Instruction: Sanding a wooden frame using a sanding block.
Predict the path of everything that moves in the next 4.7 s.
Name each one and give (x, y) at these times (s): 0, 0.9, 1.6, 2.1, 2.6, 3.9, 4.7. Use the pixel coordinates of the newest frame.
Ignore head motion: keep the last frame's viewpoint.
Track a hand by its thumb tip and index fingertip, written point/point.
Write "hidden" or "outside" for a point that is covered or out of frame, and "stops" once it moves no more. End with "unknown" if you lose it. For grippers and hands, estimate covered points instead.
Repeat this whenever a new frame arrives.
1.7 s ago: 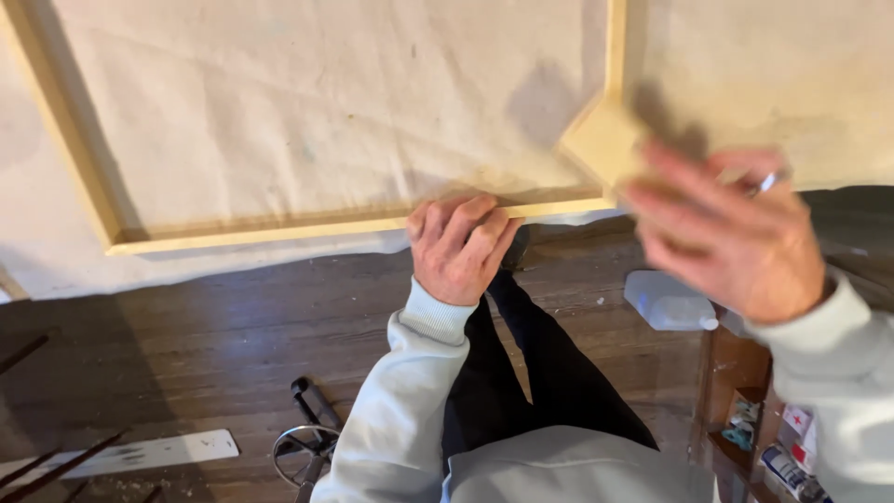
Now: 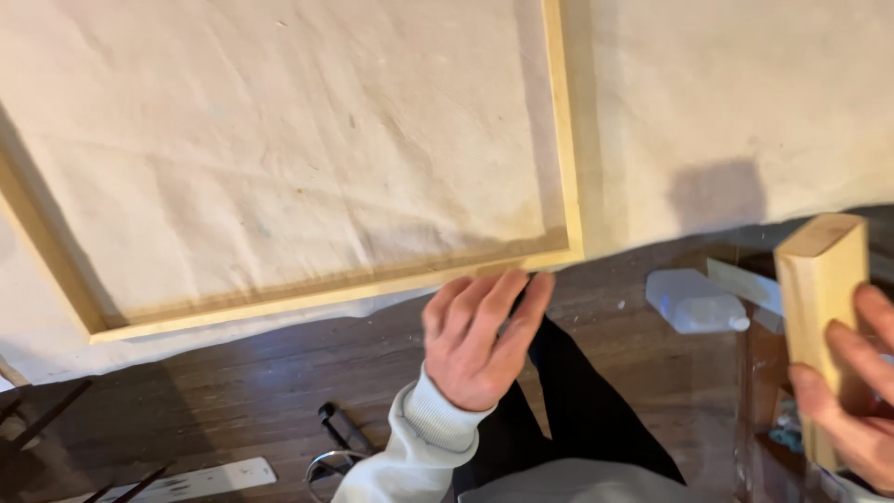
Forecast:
wooden sanding block: hidden (715, 299) (550, 237) (540, 206) (563, 190) (588, 222) (579, 235)
rectangular wooden frame: (342, 295) (351, 294) (307, 305) (308, 303) (315, 304) stops
left hand: (535, 285)/(538, 268) (530, 290)/(540, 263) (487, 295)/(489, 273) stops

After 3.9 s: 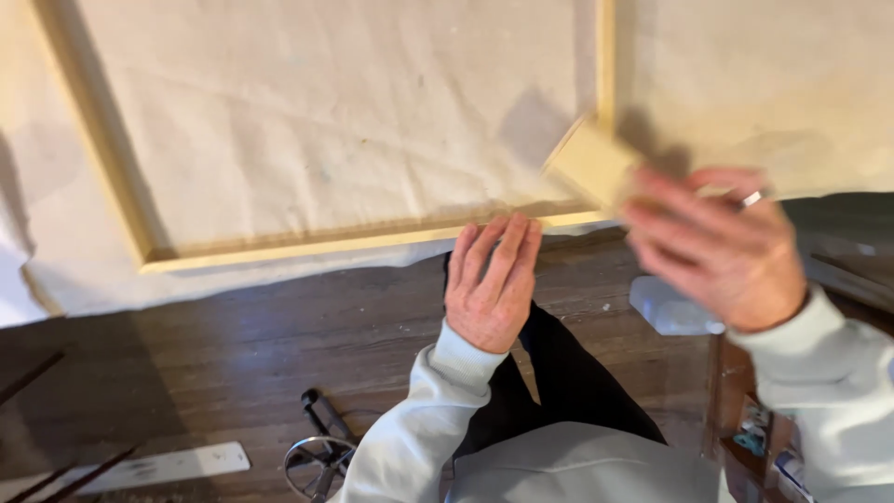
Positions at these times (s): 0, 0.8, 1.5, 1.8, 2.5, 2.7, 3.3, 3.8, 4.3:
wooden sanding block: (617, 182) (606, 196) (605, 165) (587, 170) (607, 196) (571, 197) (579, 210) (581, 166) (631, 166)
left hand: (523, 249)/(534, 222) (522, 247)/(535, 220) (525, 249)/(536, 221) (523, 249)/(533, 220) (524, 250)/(537, 219) (525, 249)/(536, 220) (526, 252)/(536, 222) (518, 251)/(534, 221) (512, 260)/(514, 240)
right hand: (633, 228)/(621, 209) (632, 230)/(610, 223) (637, 217)/(612, 207) (626, 225)/(606, 207) (628, 236)/(612, 221) (617, 223)/(599, 216) (629, 227)/(612, 216) (621, 219)/(599, 203) (663, 207)/(651, 205)

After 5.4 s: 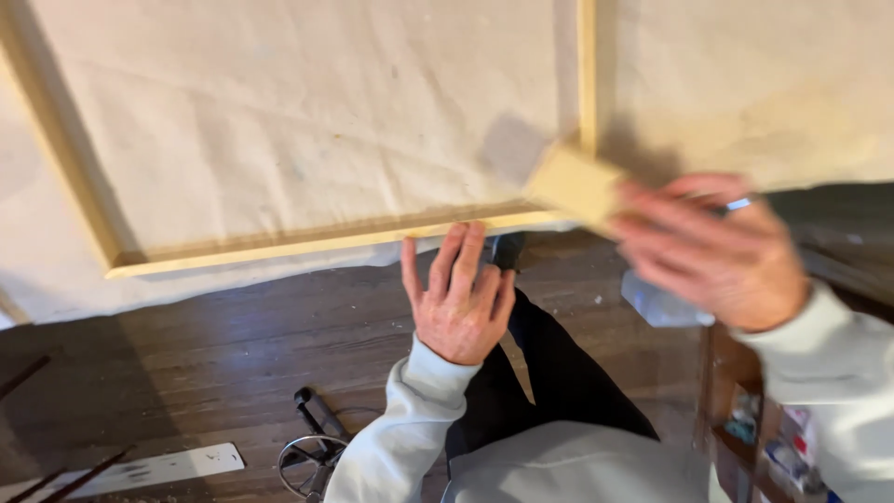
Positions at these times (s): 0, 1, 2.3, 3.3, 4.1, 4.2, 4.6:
wooden sanding block: (598, 196) (599, 152) (793, 292) (738, 336) (833, 307) (810, 297) (655, 201)
rectangular wooden frame: (352, 242) (359, 236) (374, 239) (374, 239) (357, 127) (305, 116) (370, 278)
left hand: (504, 267)/(492, 277) (507, 267)/(496, 275) (517, 265)/(510, 234) (608, 181)/(590, 149) (503, 296)/(533, 253) (444, 309)/(470, 266) (394, 288)/(400, 240)
right hand: (628, 221)/(606, 221) (621, 212)/(603, 200) (767, 345)/(767, 340) (726, 386)/(752, 353) (801, 351)/(851, 320) (781, 346)/(825, 308) (651, 262)/(664, 231)

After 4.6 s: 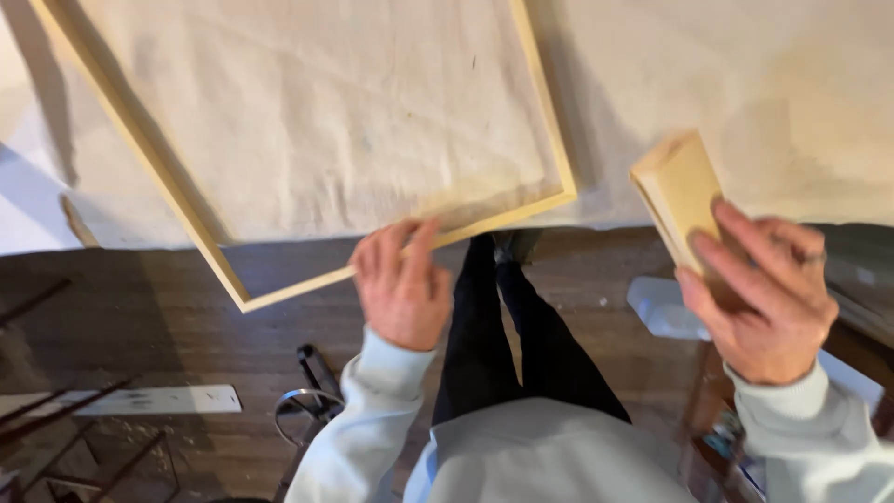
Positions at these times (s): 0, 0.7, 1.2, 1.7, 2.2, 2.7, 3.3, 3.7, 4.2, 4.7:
wooden sanding block: (691, 217) (557, 168) (565, 182) (556, 199) (530, 206) (530, 179) (523, 203) (561, 188) (539, 207) (529, 182)
rectangular wooden frame: (405, 251) (396, 260) stops
left hand: (433, 264)/(448, 221) (496, 231)/(489, 218) (492, 234)/(486, 223) (494, 236)/(482, 239) stops
right hand: (678, 273)/(696, 246) (581, 214)/(560, 204) (587, 223)/(568, 211) (590, 233)/(566, 221) (571, 248)/(545, 232) (562, 229)/(544, 222) (563, 250)/(538, 234) (585, 228)/(567, 216) (583, 242)/(553, 230) (564, 235)/(545, 221)

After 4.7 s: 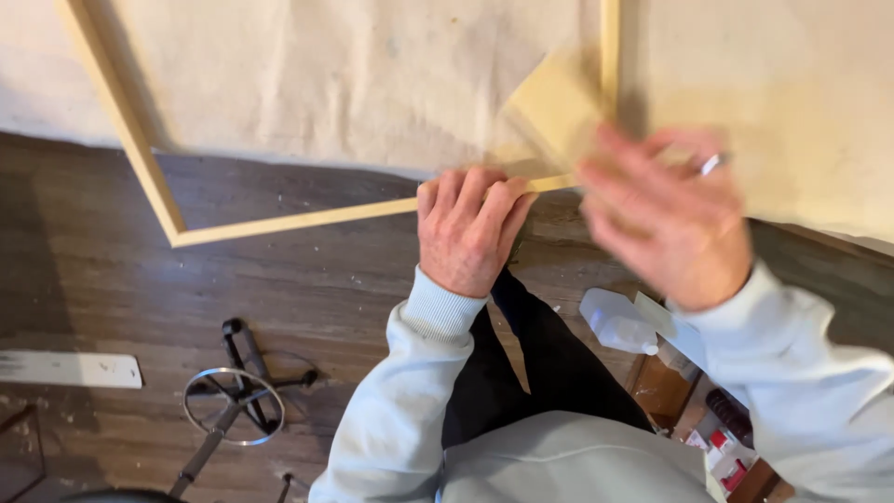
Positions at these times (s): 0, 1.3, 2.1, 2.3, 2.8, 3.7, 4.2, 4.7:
wooden sanding block: (576, 129) (617, 136) (578, 160) (577, 112) (631, 123) (638, 117) (605, 154) (577, 146)
right hand: (601, 199)/(590, 176) (622, 187)/(617, 162) (613, 211)/(596, 183) (598, 189)/(584, 162) (621, 180)/(619, 155) (629, 184)/(620, 153) (627, 206)/(613, 180) (608, 200)/(592, 178)

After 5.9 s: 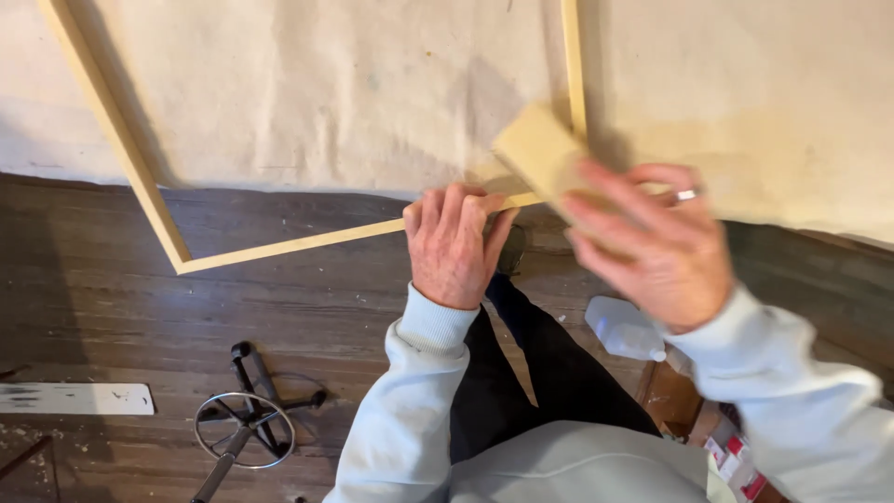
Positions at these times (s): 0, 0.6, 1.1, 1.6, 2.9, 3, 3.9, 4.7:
wooden sanding block: (559, 170) (564, 163) (532, 159) (590, 127) (612, 149) (577, 161) (617, 157) (580, 154)
right hand: (583, 221)/(565, 191) (587, 214)/(571, 186) (570, 216)/(549, 187) (601, 199)/(580, 169) (653, 189)/(631, 179) (639, 186)/(607, 183) (664, 221)/(670, 197) (612, 200)/(587, 180)

